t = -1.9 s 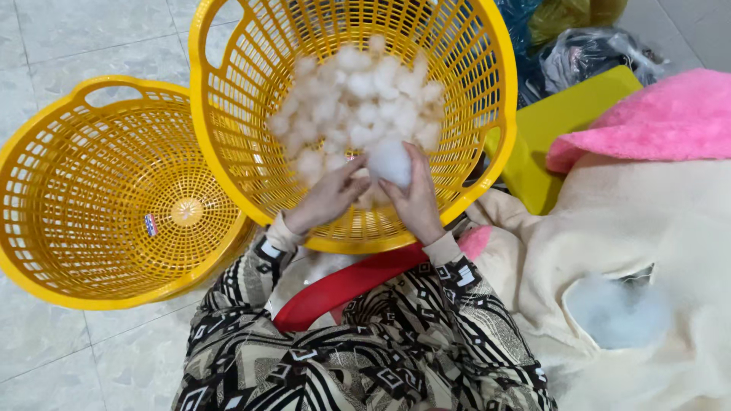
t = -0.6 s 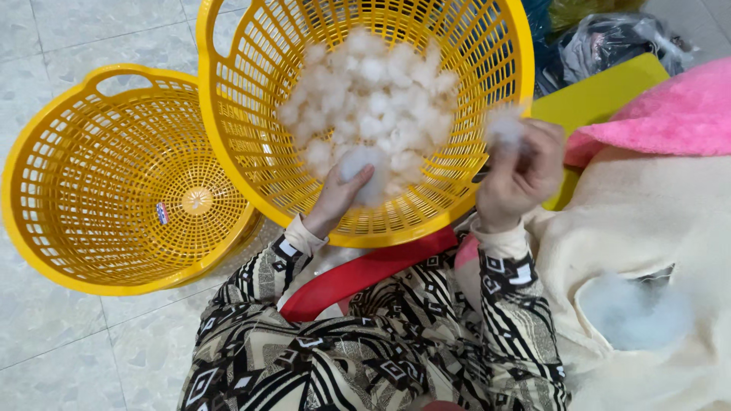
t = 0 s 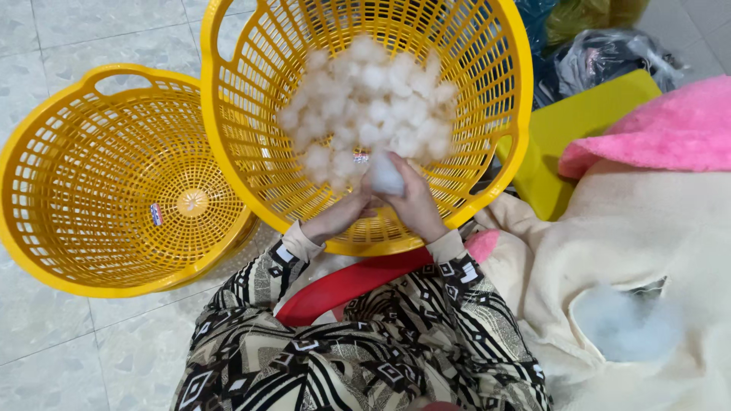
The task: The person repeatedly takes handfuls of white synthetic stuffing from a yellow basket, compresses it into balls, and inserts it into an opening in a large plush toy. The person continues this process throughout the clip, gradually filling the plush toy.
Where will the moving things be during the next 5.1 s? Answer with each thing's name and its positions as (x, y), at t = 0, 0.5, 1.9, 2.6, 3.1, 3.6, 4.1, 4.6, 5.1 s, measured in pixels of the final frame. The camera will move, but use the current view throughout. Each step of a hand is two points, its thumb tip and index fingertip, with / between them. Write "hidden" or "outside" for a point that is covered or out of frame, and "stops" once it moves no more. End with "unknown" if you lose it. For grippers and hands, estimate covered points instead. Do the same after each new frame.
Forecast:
wad of white stuffing: (385, 174) (383, 196) (383, 195) (369, 174) (381, 174) (378, 181) (403, 162) (379, 164) (362, 184)
left hand: (365, 182)/(378, 174) (373, 187)/(378, 180) (396, 201)/(395, 174) (366, 164)/(368, 149) (369, 174)/(369, 159) (332, 157)/(329, 160) (350, 150)/(336, 109) (383, 166)/(383, 151) (371, 181)/(373, 173)
right hand: (375, 191)/(386, 151) (384, 195)/(371, 187) (389, 188)/(388, 186) (406, 157)/(423, 121) (371, 196)/(376, 158) (383, 184)/(378, 174) (398, 166)/(415, 144) (390, 184)/(403, 145) (535, 136)/(532, 141)

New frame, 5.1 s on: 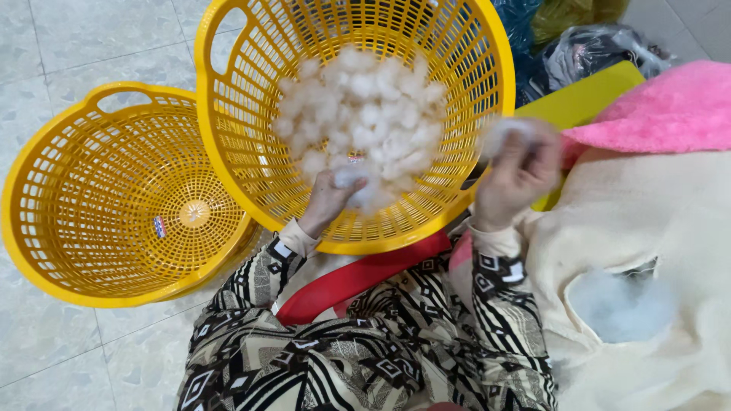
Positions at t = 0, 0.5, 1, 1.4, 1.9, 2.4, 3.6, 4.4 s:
wad of white stuffing: (358, 185) (349, 183) (371, 172) (382, 163) (394, 166) (381, 158) (383, 165) (392, 188)
left hand: (366, 182)/(368, 174) (343, 161)/(354, 153) (346, 148)/(365, 147) (257, 116)/(284, 113) (364, 122)/(352, 91) (387, 172)/(382, 155) (382, 201)/(368, 136) (338, 145)/(341, 136)
right hand: (521, 124)/(519, 129) (386, 153)/(390, 125) (366, 175)/(365, 161) (375, 173)/(377, 158) (399, 157)/(398, 144) (399, 160)/(402, 139) (380, 182)/(385, 150) (386, 187)/(389, 183)

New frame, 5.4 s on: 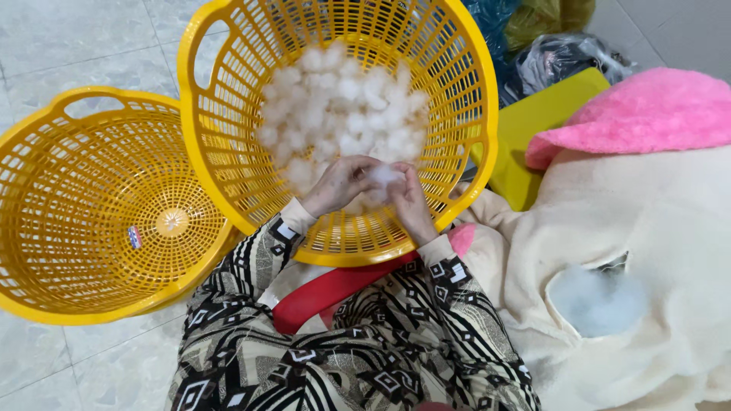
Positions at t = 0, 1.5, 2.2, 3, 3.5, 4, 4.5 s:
large wad of white stuffing: (600, 300) (600, 300) (600, 300) (704, 314) (649, 328) (616, 305) (464, 114)
cream and pink plush toy: (610, 235) (610, 235) (628, 288) (628, 293) (647, 292) (627, 280) (645, 280)
left hand: (375, 179)/(379, 164) (363, 185)/(363, 148) (579, 282)/(590, 215) (548, 352)/(575, 261) (600, 317)/(616, 284) (597, 248)/(582, 257) (439, 64)/(450, 70)
right hand: (386, 184)/(390, 169) (416, 313)/(389, 261) (569, 312)/(593, 278) (720, 288)/(724, 278) (607, 299)/(670, 291) (541, 297)/(583, 275) (568, 323)/(651, 302)

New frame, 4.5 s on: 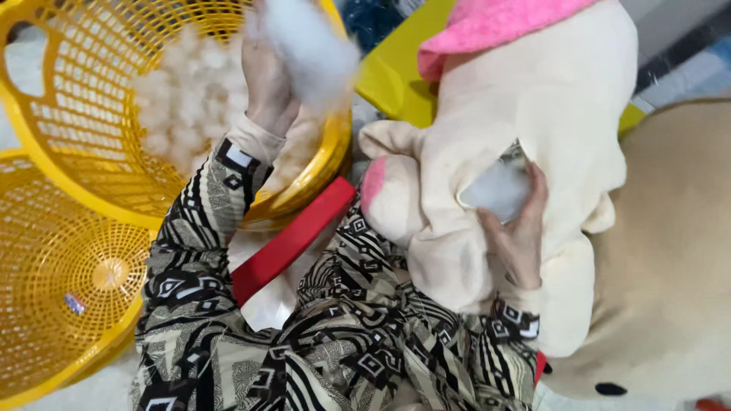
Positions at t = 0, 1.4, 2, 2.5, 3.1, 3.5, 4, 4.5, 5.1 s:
large wad of white stuffing: (308, 48) (209, 145) (252, 151) (277, 142) (279, 155) (296, 144) (272, 149) (283, 162) (270, 164)
cream and pink plush toy: (520, 143) (494, 126) stops
left hand: (264, 5)/(281, 9) (204, 129)/(203, 122) (226, 128)/(227, 125) (226, 190)/(187, 125) (236, 141)/(246, 137) (188, 137)/(184, 121) (285, 158)/(252, 115) (282, 167)/(275, 162) (280, 169)/(236, 126)
right hand: (481, 209)/(534, 161) (286, 105)/(273, 52) (273, 159)/(263, 149) (275, 150)/(272, 135) (284, 158)/(275, 147) (289, 145)/(288, 130) (298, 143)/(281, 140) (314, 137)/(301, 122) (303, 140)/(278, 97)

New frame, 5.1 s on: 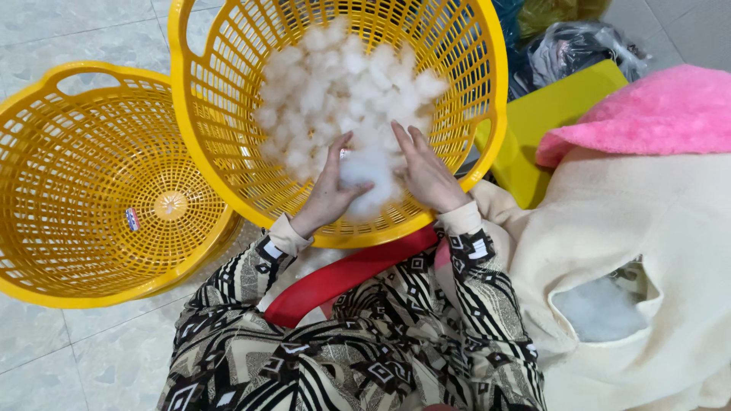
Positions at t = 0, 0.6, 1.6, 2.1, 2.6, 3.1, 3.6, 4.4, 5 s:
large wad of white stuffing: (368, 179) (371, 168) (400, 167) (395, 156) (346, 163) (328, 176) (334, 177) (355, 186) (368, 186)
left hand: (371, 184)/(350, 131) (374, 182)/(345, 126) (290, 136)/(296, 119) (381, 186)/(353, 128) (347, 158)/(343, 145) (337, 164)/(336, 160) (339, 164)/(332, 143) (343, 178)/(347, 172) (342, 188)/(334, 124)
right hand: (402, 165)/(397, 118) (360, 185)/(369, 145) (397, 164)/(398, 146) (384, 172)/(408, 145) (377, 189)/(384, 173) (442, 159)/(444, 159) (397, 175)/(390, 141) (364, 190)/(358, 184) (367, 179)/(370, 168)

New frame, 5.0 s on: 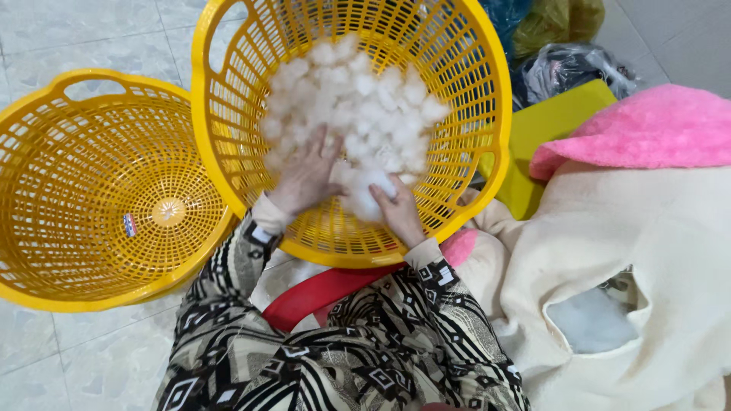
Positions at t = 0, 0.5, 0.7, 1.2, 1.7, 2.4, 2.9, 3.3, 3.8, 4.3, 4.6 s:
large wad of white stuffing: (370, 192) (365, 200) (361, 197) (367, 201) (352, 176) (368, 193) (372, 182) (362, 191) (363, 199) (364, 173) (360, 190)
left hand: (345, 192)/(339, 130) (381, 206)/(376, 177) (370, 198)/(368, 186) (377, 196)/(372, 180) (339, 176)/(338, 146) (211, 176)/(257, 127) (365, 190)/(341, 136) (368, 196)/(372, 181) (364, 198)/(373, 185) (348, 173)/(356, 146) (344, 179)/(356, 169)
right hand: (370, 185)/(373, 174) (376, 185)/(373, 183) (375, 186)/(375, 191) (481, 126)/(482, 128) (346, 204)/(357, 157) (366, 195)/(359, 180) (387, 177)/(374, 164) (374, 188)/(373, 177) (526, 158)/(527, 155) (361, 193)/(371, 156) (372, 197)/(368, 184)

